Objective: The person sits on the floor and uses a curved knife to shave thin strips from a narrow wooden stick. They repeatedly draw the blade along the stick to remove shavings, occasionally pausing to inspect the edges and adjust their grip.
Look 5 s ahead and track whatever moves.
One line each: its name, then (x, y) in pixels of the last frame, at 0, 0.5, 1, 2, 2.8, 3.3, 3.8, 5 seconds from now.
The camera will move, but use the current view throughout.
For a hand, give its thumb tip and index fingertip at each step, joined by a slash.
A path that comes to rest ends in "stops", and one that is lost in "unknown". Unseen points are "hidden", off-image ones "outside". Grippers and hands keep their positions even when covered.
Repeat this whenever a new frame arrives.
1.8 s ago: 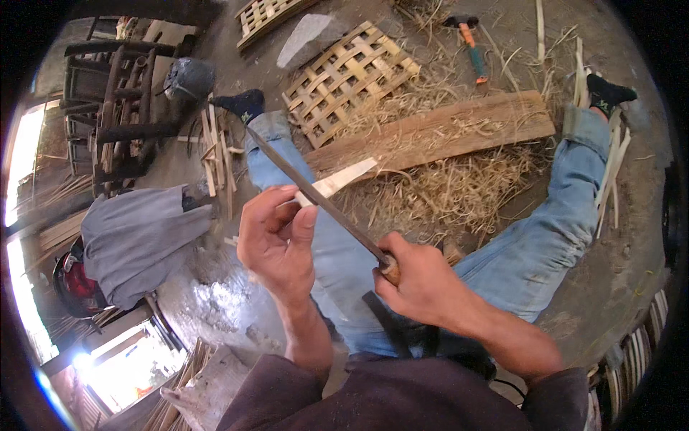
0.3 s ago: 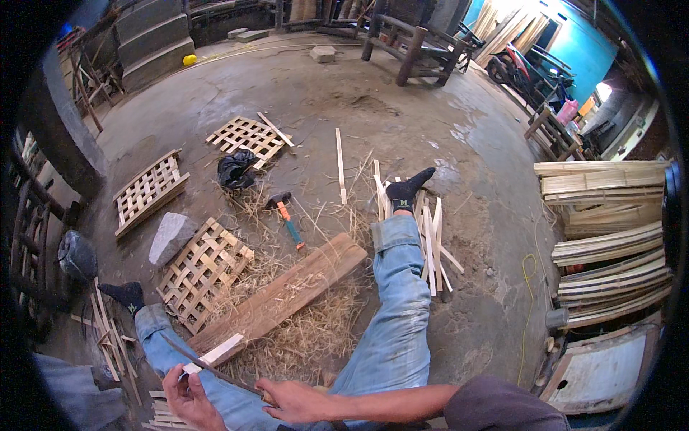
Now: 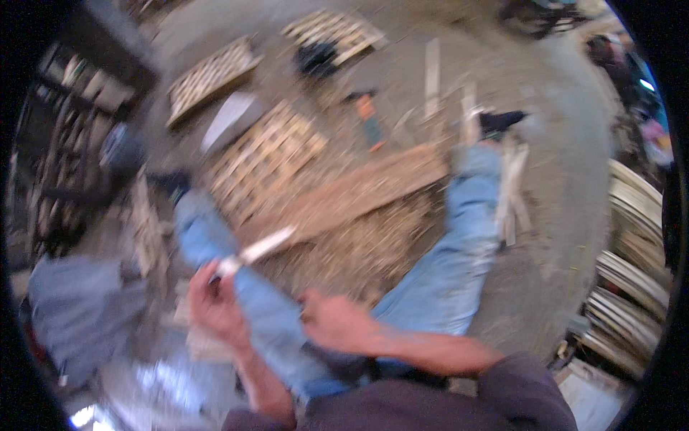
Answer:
long knife with wooden handle: (258, 281) (251, 280) (246, 277) (264, 292) (250, 299) (252, 293) (250, 299) (254, 273)
narrow pale wooden strip: (258, 251) (246, 258) (248, 257) (248, 265) (252, 263) (258, 265) (254, 266) (248, 264)
left hand: (227, 274)/(212, 264) (228, 282)/(207, 271) (230, 277)/(209, 267) (223, 296)/(202, 288) (225, 294)/(205, 286) (233, 304)/(213, 294) (226, 309)/(208, 301) (211, 304)/(194, 294)
right hand: (304, 326)/(304, 305) (309, 320)/(308, 298) (309, 312)/(308, 289) (309, 335)/(304, 315) (307, 331)/(308, 311) (310, 331)/(309, 310) (303, 329)/(303, 310) (295, 318)/(301, 303)

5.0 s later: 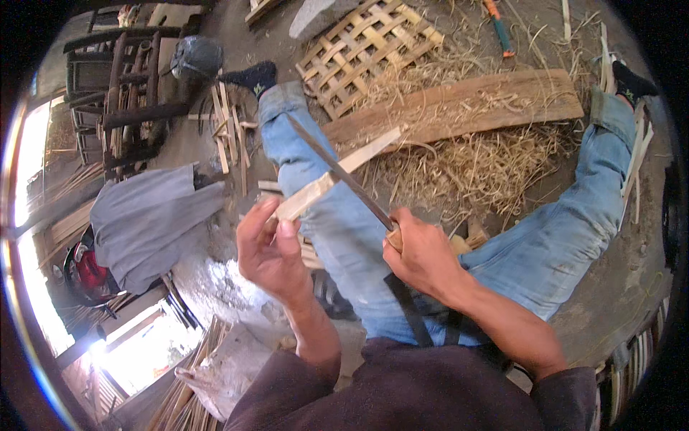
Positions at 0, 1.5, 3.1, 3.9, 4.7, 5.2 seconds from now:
long knife with wooden handle: (348, 180) (309, 219) (330, 202) (410, 131) (341, 180) (331, 187)
left hand: (283, 219)/(262, 206) (295, 228)/(275, 214) (287, 225)/(268, 214) (251, 212)/(237, 205) (276, 204)/(262, 191) (272, 206)/(260, 197)
right hand: (387, 243)/(399, 226) (380, 280)/(383, 251) (387, 258)/(393, 235) (421, 214)/(435, 185) (376, 256)/(383, 227) (374, 252)/(384, 232)

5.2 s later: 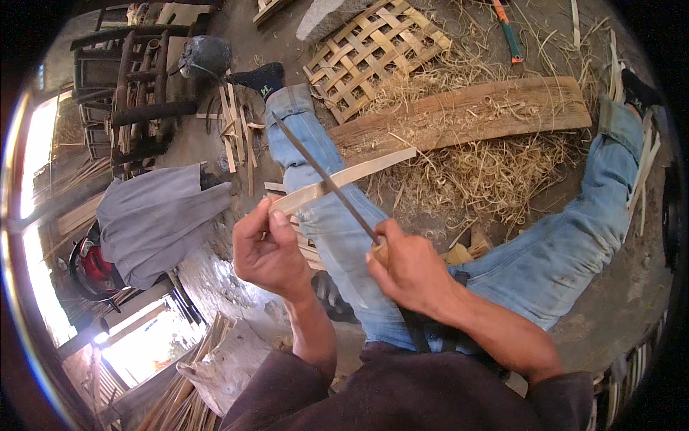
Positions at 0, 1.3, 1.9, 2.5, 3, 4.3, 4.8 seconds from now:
long knife with wooden handle: (334, 189) (353, 169) (319, 174) (356, 157) (380, 155) (334, 176) (361, 167)
narrow pale wooden strip: (343, 178) (338, 163) (327, 152) (326, 149) (324, 143) (333, 154) (341, 147)
left hand: (274, 208)/(262, 199) (284, 196)/(262, 184) (265, 183)/(247, 176) (257, 182)/(239, 179) (251, 174)/(233, 171) (223, 220)/(257, 205) (221, 221)/(252, 212)
right hand: (375, 254)/(385, 235) (383, 234)/(395, 216) (364, 230)/(372, 208) (387, 211)/(397, 199) (416, 199)/(426, 188) (375, 235)/(383, 216) (391, 211)/(399, 191)

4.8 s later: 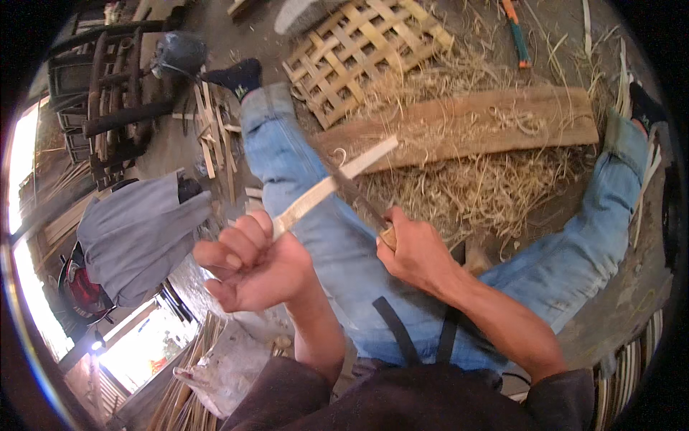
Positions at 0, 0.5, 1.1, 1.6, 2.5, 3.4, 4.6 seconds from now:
long knife with wooden handle: (349, 187) (393, 159) (413, 147) (309, 228) (382, 168) (324, 186) (397, 151)
narrow pale wooden strip: (328, 186) (332, 182) (301, 192) (299, 195) (294, 194) (321, 175) (320, 181)
left hand: (201, 289)/(233, 268) (201, 290)/(230, 268) (173, 308)/(203, 293) (199, 243)/(194, 246) (194, 235)/(185, 238) (215, 266)/(263, 226) (216, 278)/(263, 232)
right hand: (383, 237)/(391, 213) (415, 205)/(422, 190) (432, 203)/(443, 191) (346, 267)/(356, 244) (404, 216)/(414, 207) (379, 240)/(388, 220) (421, 206)/(432, 196)

